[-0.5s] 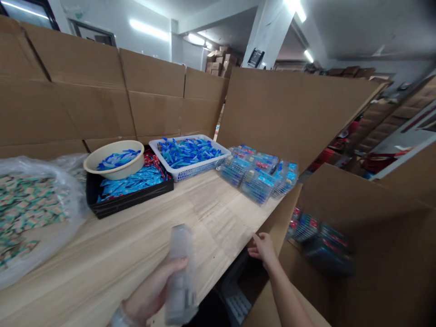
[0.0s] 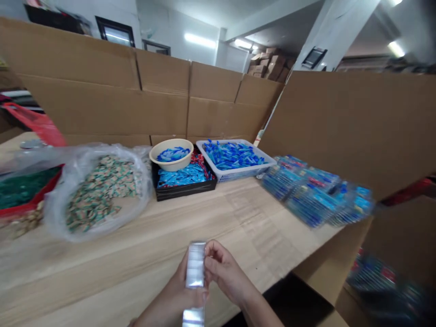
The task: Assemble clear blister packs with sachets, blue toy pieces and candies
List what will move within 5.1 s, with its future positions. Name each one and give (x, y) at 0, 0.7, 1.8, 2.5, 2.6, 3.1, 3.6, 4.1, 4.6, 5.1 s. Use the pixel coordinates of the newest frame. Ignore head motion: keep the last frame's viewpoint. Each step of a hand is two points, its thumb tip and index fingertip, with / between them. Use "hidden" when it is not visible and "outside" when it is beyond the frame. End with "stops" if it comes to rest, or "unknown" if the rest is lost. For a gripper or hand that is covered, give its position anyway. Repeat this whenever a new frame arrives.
stack of clear blister trays: (195, 283) (171, 265) (179, 291) (222, 300) (213, 315) (191, 281) (165, 302) (109, 296) outside (124, 326)
clear blister tray: hidden hidden hidden hidden (222, 299) (235, 261) (239, 264) stops
clear blister tray: hidden hidden hidden hidden hidden hidden hidden (168, 221) (154, 235) (154, 235)
left hand: (209, 296)/(210, 256) (179, 253)/(183, 233) (187, 277)/(190, 251) (242, 325)/(227, 260) (227, 314)/(221, 267) (199, 265)/(204, 266) (181, 303)/(178, 256) (112, 274)/(126, 252) (157, 322)/(167, 263) (130, 298)/(137, 266)
right hand: (208, 261)/(209, 258) (225, 211)/(229, 215) (241, 239)/(245, 244) (234, 283)/(236, 296) (253, 287)/(253, 300) (265, 272)/(268, 281) (170, 274)/(175, 278) (185, 217)/(191, 222) (149, 285)/(159, 288) (199, 248)/(204, 255)

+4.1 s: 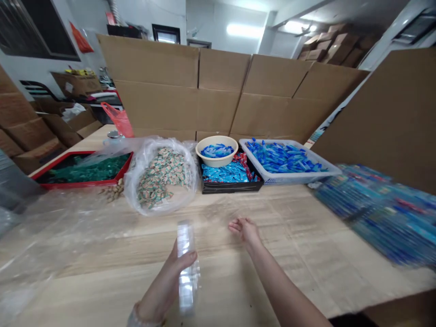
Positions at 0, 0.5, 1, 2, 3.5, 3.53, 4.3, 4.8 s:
stack of clear blister trays: (187, 268) (220, 308) (204, 298) outside hidden hidden hidden hidden
clear blister tray: (221, 214) (231, 227) stops
clear blister tray: hidden hidden (233, 242) (225, 252) (225, 252) (225, 252) hidden hidden
clear blister tray: hidden hidden hidden (261, 326) (225, 287) (225, 281) hidden hidden
left hand: (191, 251)/(191, 234) (243, 309)/(234, 255) (210, 277)/(203, 249) (211, 318)/(200, 269) (185, 243)/(187, 233) (185, 235)/(187, 230) unknown
right hand: (238, 214)/(242, 220) (228, 271)/(232, 276) (256, 249)/(260, 257) (286, 326)/outside (230, 295)/(223, 279) (232, 289)/(226, 276) (230, 170)/(226, 165) (242, 161)/(239, 159)

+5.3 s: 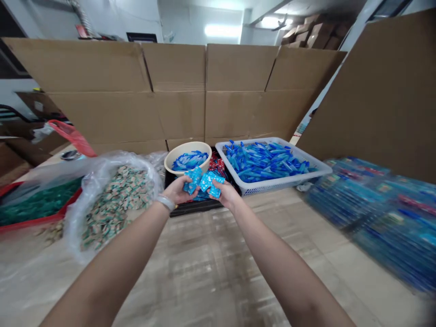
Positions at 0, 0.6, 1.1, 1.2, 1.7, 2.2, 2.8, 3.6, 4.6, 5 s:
bunch of blue sachets: (193, 180) (204, 230) (218, 241) (230, 241) (252, 268) (220, 299) (151, 319) outside outside outside
blue sachet: (208, 183) (248, 217) (238, 226) stops
blue sachet: (215, 189) (264, 228) (304, 237) (323, 234) (285, 220) stops
blue sachet: hidden hidden hidden hidden (262, 264) (243, 278) (259, 268) stops
blue sachet: hidden hidden hidden hidden hidden hidden (181, 289) (202, 305) (202, 283) (202, 283)
left hand: (197, 181)/(197, 182) (213, 230)/(209, 234) (225, 241)/(218, 249) (236, 242)/(230, 251) (262, 262)/(260, 264) (232, 301)/(229, 288) (159, 325)/(165, 305) outside outside outside
right hand: (212, 180)/(212, 180) (245, 217)/(250, 219) (300, 228)/(300, 231) (317, 226)/(317, 227) (274, 252)/(270, 251) (256, 279)/(255, 272) (161, 291)/(168, 287) (180, 323)/(188, 324) outside outside

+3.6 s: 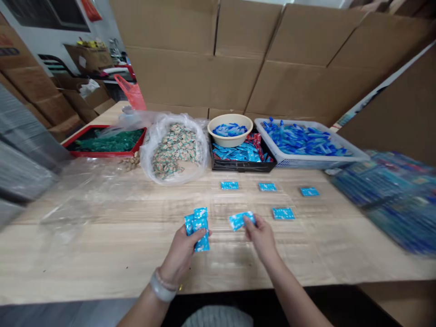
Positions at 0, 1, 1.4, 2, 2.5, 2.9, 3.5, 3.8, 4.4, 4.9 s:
clear blister tray: (233, 253) (233, 253) (233, 253) (233, 253) (297, 247) (366, 261) (346, 240) (353, 238) hidden hidden
bunch of blue sachets: (198, 228) (197, 216) (172, 200) hidden hidden hidden hidden hidden hidden hidden
blue sachet: (242, 220) (241, 210) stops
blue sachet: hidden (261, 247) (240, 254) (240, 254) (309, 251) (388, 269) (360, 248) (369, 246) hidden hidden
blue sachet: hidden (187, 245) (187, 245) (176, 261) (304, 249) (304, 249) (304, 249) (304, 249) (304, 249) hidden
blue sachet: hidden (209, 218) (193, 213) stops
blue sachet: hidden hidden hidden hidden hidden hidden hidden (305, 200) (339, 218) (334, 217)
left hand: (208, 229)/(205, 227) (208, 222)/(199, 227) (185, 204)/(178, 212) (186, 223)/(193, 216) (281, 239)/(277, 243) (339, 235)/(335, 225) (262, 144)/(257, 145) (320, 187)/(319, 188) (346, 227)/(342, 222) (160, 195)/(163, 203)
right hand: (239, 215)/(240, 220) (266, 246)/(262, 250) (238, 230)/(238, 238) (185, 263)/(183, 258) (335, 270)/(318, 249) (404, 268)/(392, 265) (371, 252)/(372, 248) (385, 228)/(382, 226) unknown

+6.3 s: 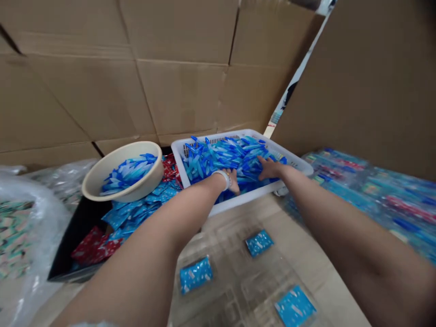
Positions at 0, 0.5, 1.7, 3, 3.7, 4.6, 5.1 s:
bunch of blue toy pens: hidden (234, 176) (205, 169) hidden outside outside hidden
bunch of blue toy pens: hidden hidden (283, 156) (221, 261) outside outside hidden
left hand: (237, 196)/(235, 173) (235, 185)/(232, 182) (196, 150)/(200, 150) unknown
right hand: (259, 178)/(259, 158) (251, 174)/(247, 159) (266, 162)/(254, 162) (201, 263)/(193, 257) outside outside unknown

